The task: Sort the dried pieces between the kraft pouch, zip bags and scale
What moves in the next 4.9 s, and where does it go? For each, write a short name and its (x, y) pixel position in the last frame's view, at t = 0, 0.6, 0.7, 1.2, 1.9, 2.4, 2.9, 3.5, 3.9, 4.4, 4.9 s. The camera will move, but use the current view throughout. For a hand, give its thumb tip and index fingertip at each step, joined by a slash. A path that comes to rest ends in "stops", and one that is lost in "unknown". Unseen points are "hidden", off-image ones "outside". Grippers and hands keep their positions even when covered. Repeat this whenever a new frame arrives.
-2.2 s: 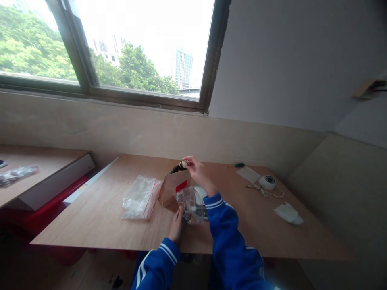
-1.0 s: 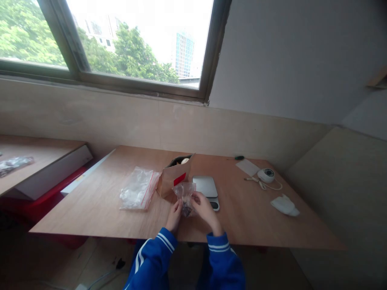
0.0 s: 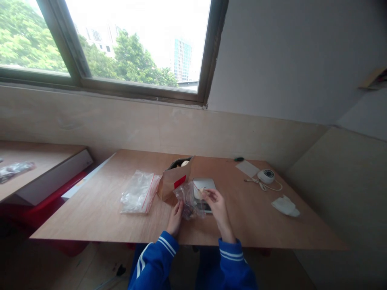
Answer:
clear zip bag: (189, 201) (188, 202) (188, 203) (189, 205) (190, 203) (190, 204) (191, 210) (188, 209) stops
small tan dried piece: (203, 193) (175, 162) (175, 164) hidden hidden hidden hidden hidden hidden hidden hidden
bunch of brown dried strips: hidden hidden hidden hidden hidden hidden hidden (188, 212) (208, 199) (188, 154) (178, 165)
left hand: (183, 202)/(187, 200) (185, 203)/(189, 202) (184, 203)/(189, 201) (184, 203)/(189, 201) (182, 202)/(187, 199) (187, 210)/(187, 204) (187, 209)/(187, 206) (184, 207)/(184, 205) (183, 205)/(182, 206) stops
right hand: (203, 193)/(205, 191) (176, 164)/(175, 161) (176, 166)/(174, 163) (177, 169)/(172, 171) (202, 200)/(198, 199) (197, 216)/(194, 207) (192, 222)/(194, 207) (185, 223)/(185, 210) (203, 201)/(205, 195) (187, 159)/(187, 155) (183, 167)/(179, 168)

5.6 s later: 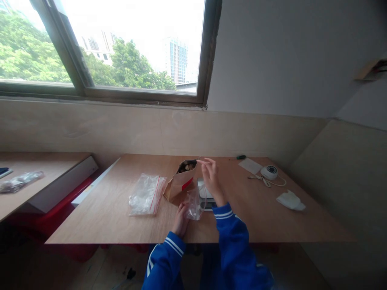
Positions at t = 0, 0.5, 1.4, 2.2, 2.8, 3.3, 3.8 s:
clear zip bag: (193, 205) (198, 207) (174, 221) (148, 188) (147, 191) stops
left hand: (188, 204)/(190, 204) (191, 207)/(192, 205) (170, 212)/(169, 214) (144, 195)/(146, 192) (170, 207)/(174, 209) (170, 206)/(174, 209) (170, 206)/(173, 206)
right hand: (204, 167)/(198, 163) (201, 198)/(201, 197) (211, 198)/(205, 201) (241, 205)/(235, 209) (237, 207)/(234, 211) (234, 207)/(233, 212) (233, 207)/(232, 212)

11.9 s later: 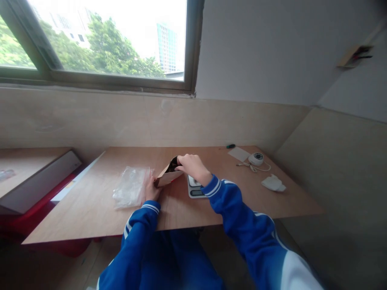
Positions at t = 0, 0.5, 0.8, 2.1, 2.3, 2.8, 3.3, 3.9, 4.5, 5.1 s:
kraft pouch with red label: (167, 175) (170, 174) (168, 167) (168, 168) (168, 167) (169, 168) (172, 174) (171, 171) (170, 169) (169, 166)
dark dried piece: hidden (183, 162) (210, 170) (207, 181) (207, 181) (207, 181) hidden hidden hidden hidden
left hand: (164, 185)/(160, 179) (165, 184)/(160, 178) (167, 182)/(157, 170) (167, 182)/(158, 170) (167, 182)/(159, 172) (166, 182)/(157, 171) (163, 185)/(159, 176) unknown
right hand: (177, 168)/(178, 164) (183, 162)/(183, 162) (210, 170)/(212, 171) (224, 186)/(222, 185) (221, 186)/(218, 185) (222, 186)/(220, 184) (191, 168)/(183, 167) (183, 183)/(183, 183) (204, 183)/(203, 180) (199, 185)/(196, 179)

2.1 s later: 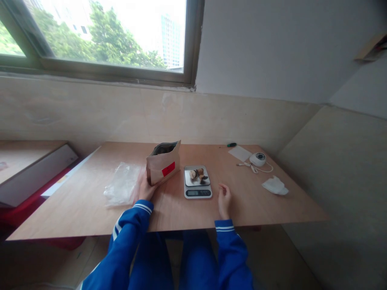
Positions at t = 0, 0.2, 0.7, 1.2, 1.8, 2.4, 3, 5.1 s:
kraft pouch with red label: (163, 165) (163, 164) (164, 165) (167, 172) (166, 169) (165, 167) (164, 164) hidden
orange-brown dried slice: hidden hidden hidden hidden hidden (200, 179) (193, 180) (192, 180)
right hand: (221, 187)/(219, 185) (218, 187)/(215, 185) (220, 186)/(217, 185) (184, 168)/(175, 166) (176, 183)/(176, 183) (199, 183)/(198, 179) (195, 185)/(192, 179) (230, 192)/(228, 189)

